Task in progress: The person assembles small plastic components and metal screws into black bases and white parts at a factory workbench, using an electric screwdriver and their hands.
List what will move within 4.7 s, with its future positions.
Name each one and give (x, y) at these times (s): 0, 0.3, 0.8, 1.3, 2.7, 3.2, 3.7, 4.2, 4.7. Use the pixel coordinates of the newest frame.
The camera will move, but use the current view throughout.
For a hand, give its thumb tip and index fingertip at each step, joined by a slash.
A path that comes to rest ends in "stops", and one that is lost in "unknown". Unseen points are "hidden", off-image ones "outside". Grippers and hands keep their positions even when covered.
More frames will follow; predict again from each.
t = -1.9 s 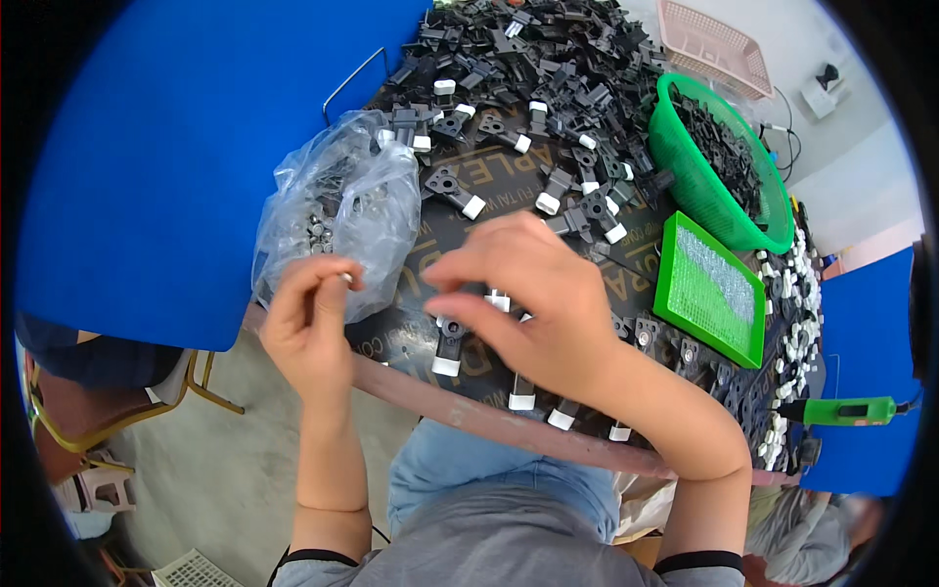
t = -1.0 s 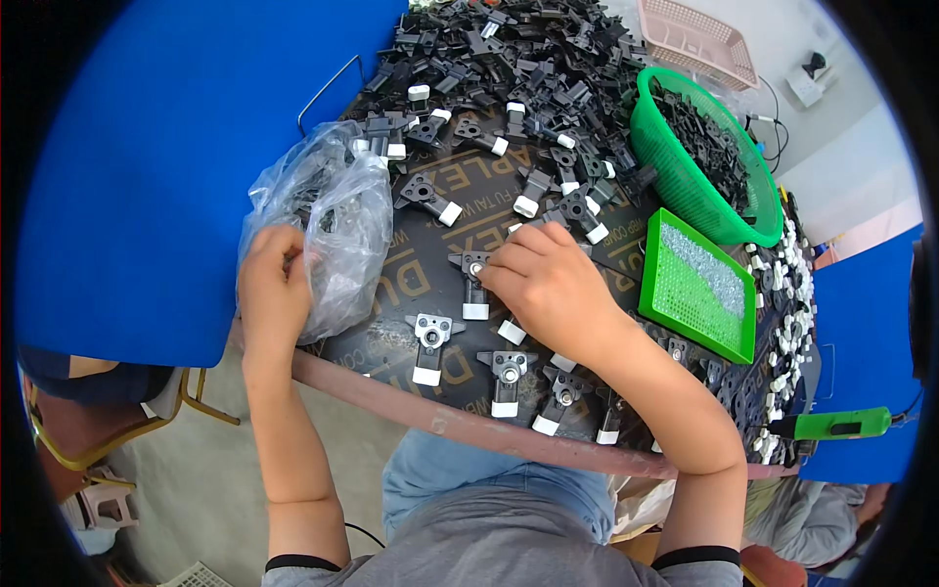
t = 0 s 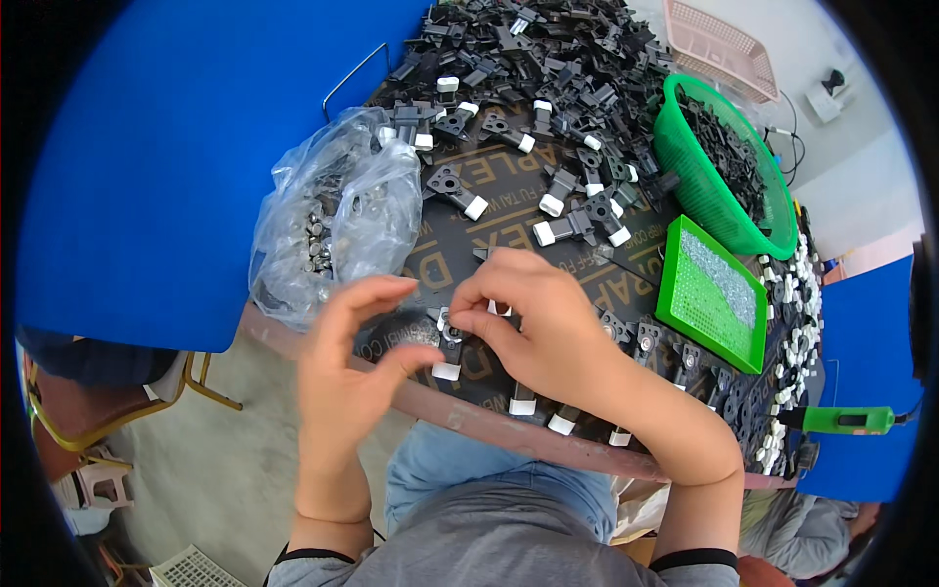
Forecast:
black plastic disc: hidden hidden hidden hidden (741, 473) (717, 475) (722, 443) (717, 436) (730, 437)
black plastic disc: hidden hidden hidden hidden (708, 484) (698, 476) (703, 458) stops
left hand: (434, 347)/(406, 293) (452, 379)/(433, 287) (409, 355)/(397, 274) (327, 291)/(314, 256) (710, 458)/(711, 468) (703, 486)/(699, 474) (684, 464)/(700, 446) (684, 462)/(702, 448) (681, 476)/(697, 426)
right hand: (464, 318)/(464, 311) (462, 325)/(464, 321) (522, 497)/(517, 459) (722, 457)/(761, 437) (727, 478)/(738, 469) (702, 491)/(720, 481) (693, 462)/(727, 428) (693, 456)/(722, 419) (683, 495)/(722, 450)

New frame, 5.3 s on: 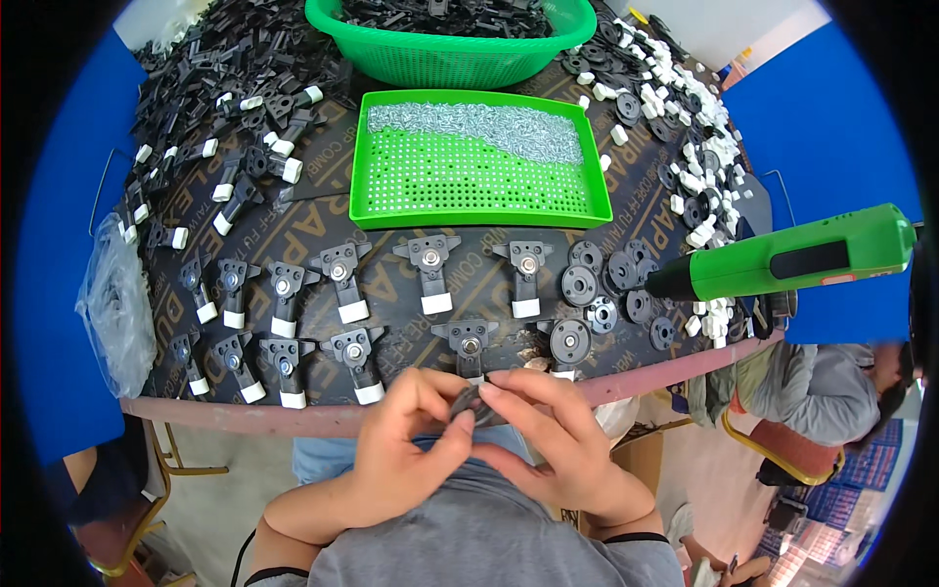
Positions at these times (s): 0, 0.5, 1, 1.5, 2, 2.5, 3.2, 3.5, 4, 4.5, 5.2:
black plastic disc: (471, 404) (468, 346) stops
black plastic disc: (662, 333) (662, 333) (662, 333) (663, 332) (661, 341) (566, 413) (517, 355) (526, 267) (530, 262) stops
left hand: (472, 422)/(448, 413) (462, 404)/(439, 315) (457, 396)/(434, 304) (467, 400)/(442, 307) (523, 398)/(535, 313) (549, 410)/(557, 377) (510, 380)/(499, 350) (461, 351)/(449, 305) (458, 358)/(462, 333) (467, 358)/(474, 334) (460, 365)/(466, 345)
right hand: (484, 441)/(485, 386) (484, 376)/(467, 322) (476, 378)/(471, 324) (654, 347)/(682, 329) (644, 351)/(668, 325) (551, 420)/(559, 407) (520, 378)/(534, 323) (525, 302)/(524, 242) (516, 292)/(528, 240) (521, 290)/(530, 234) (642, 370)/(659, 341)

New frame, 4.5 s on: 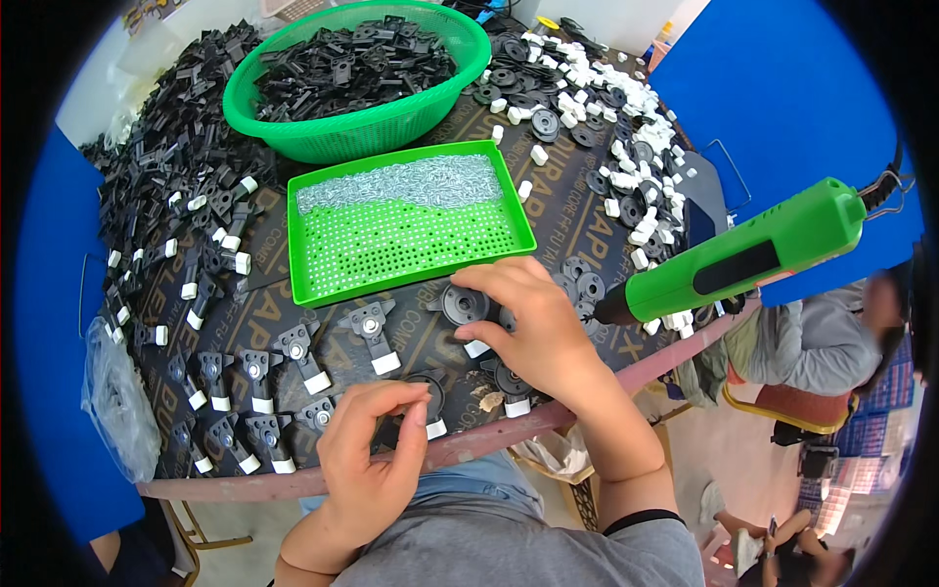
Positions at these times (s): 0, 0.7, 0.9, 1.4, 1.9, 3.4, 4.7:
black plastic disc: hidden hidden hidden hidden hidden (611, 314) (423, 428)
left hand: (417, 409)/(416, 388) (412, 416)/(411, 398) (441, 427)/(444, 408) (479, 446)/(487, 429) (488, 452)/(499, 436) (526, 477)/(536, 456) (412, 459)/(422, 447)
right hand: (464, 334)/(460, 281) (599, 384)/(611, 352) (620, 315)/(636, 286) (615, 311)/(621, 285) (613, 309)/(610, 264) (605, 332)/(604, 291) (437, 460)/(425, 460)

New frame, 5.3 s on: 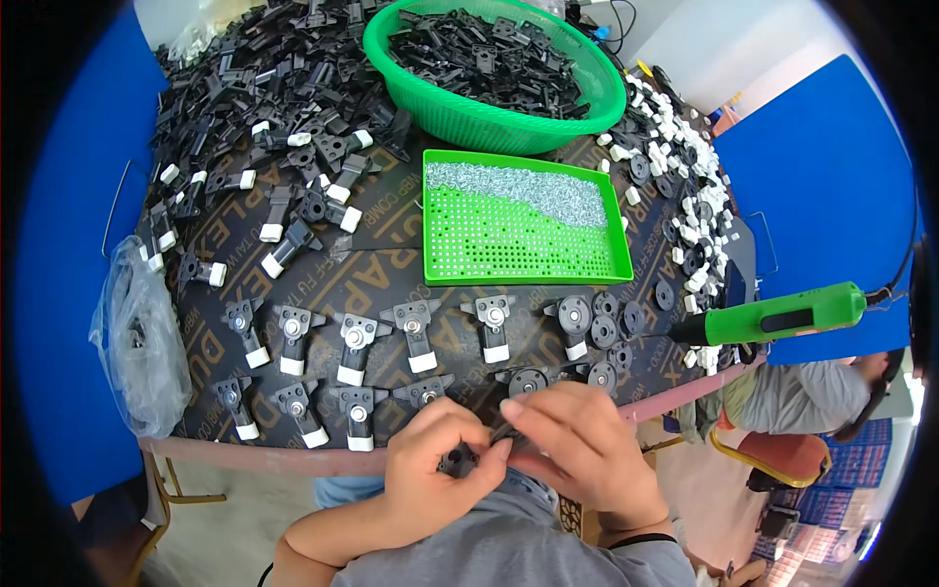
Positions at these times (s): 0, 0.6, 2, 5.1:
black plastic disc: (503, 433) (498, 315) (493, 315) hidden
black plastic disc: (458, 459) (467, 430) (437, 410) (415, 325)
black plastic disc: (490, 473) (476, 464) (420, 475) hidden
left hand: (503, 446)/(486, 447) (474, 443)/(479, 393) (444, 426)/(438, 394) unknown
right hand: (516, 454)/(510, 413) (495, 355)/(490, 299) (488, 351)/(494, 295) (436, 355)/(418, 302)

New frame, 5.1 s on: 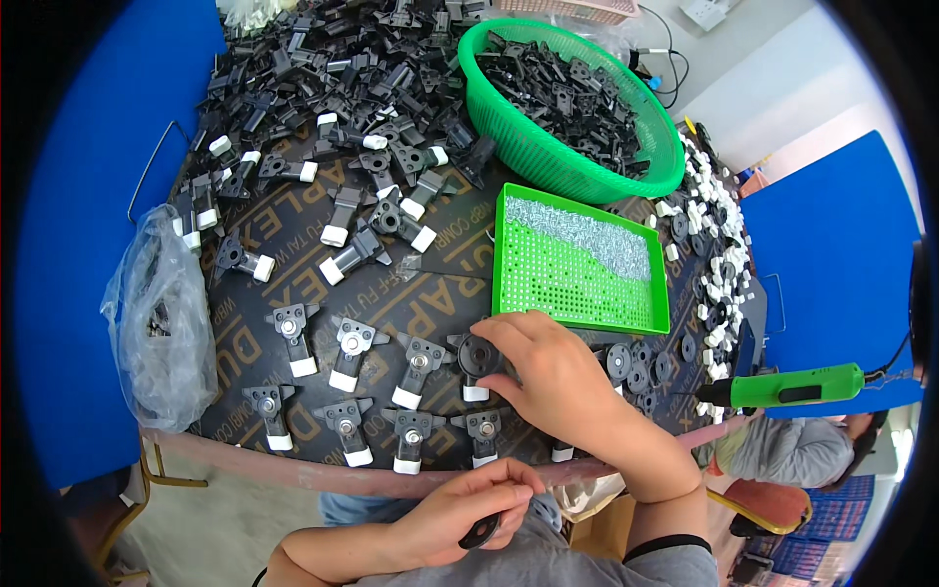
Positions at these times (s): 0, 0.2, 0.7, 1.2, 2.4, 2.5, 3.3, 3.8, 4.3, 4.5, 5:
black plastic disc: hidden (479, 533) (484, 518) (527, 469) (486, 430) (485, 431) (488, 431) stops
black plastic disc: hidden hidden hidden hidden hidden hidden hidden (689, 348) (679, 378) (675, 391) (670, 415)
black plastic disc: hidden hidden hidden hidden hidden hidden hidden (657, 365) (657, 365) (659, 364) (655, 419)
black plastic disc: hidden hidden hidden hidden hidden hidden hidden (635, 376) (635, 376) (635, 376) (644, 393)
right hand: (490, 385)/(483, 333) (490, 386)/(483, 333) (513, 535)/(497, 511) (532, 486)/(537, 486) (487, 456)/(489, 412) (486, 457)/(486, 412) (491, 456)/(488, 411) (757, 424)/(764, 413) (677, 373)/(684, 343) (655, 400)/(663, 355) (656, 417)/(656, 383)

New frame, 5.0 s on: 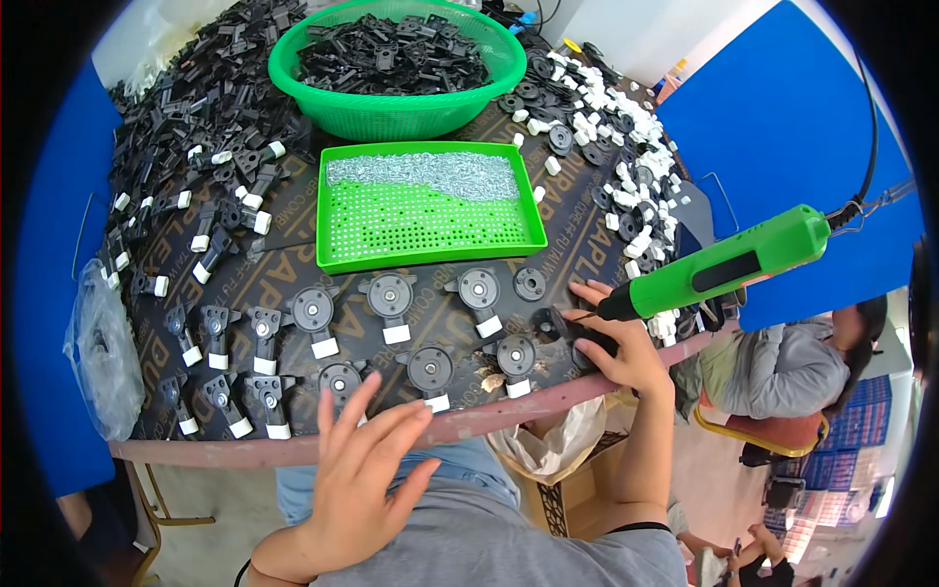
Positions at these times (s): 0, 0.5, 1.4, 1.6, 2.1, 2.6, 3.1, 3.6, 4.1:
black disc with shiny face: (550, 336) (550, 336) (550, 336) (550, 336) (550, 336) (527, 365) (495, 401) (455, 444) (340, 435)
black plastic disc: (594, 343) (616, 326) (768, 394) (747, 358) (621, 346) (616, 342) (681, 335) (423, 435) (293, 403)
black plastic disc: (581, 352) hidden hidden hidden (596, 348) (546, 378) (481, 412) (405, 446) (295, 417)
left hand: (429, 467)/(427, 416) (593, 368)/(605, 325) (608, 323)/(612, 310) (601, 325)/(607, 309) (596, 454)/(606, 429) (574, 346)/(570, 311) (596, 348)/(590, 321) (434, 451)/(448, 418) (293, 427)/(313, 411)
right hand: (583, 350)/(569, 310) (614, 322)/(609, 302) (771, 400)/(767, 386) (755, 370)/(752, 358) (617, 343)/(624, 327) (605, 352)/(604, 332) (679, 337)/(682, 326) (436, 438)/(436, 418) (308, 416)/(306, 394)

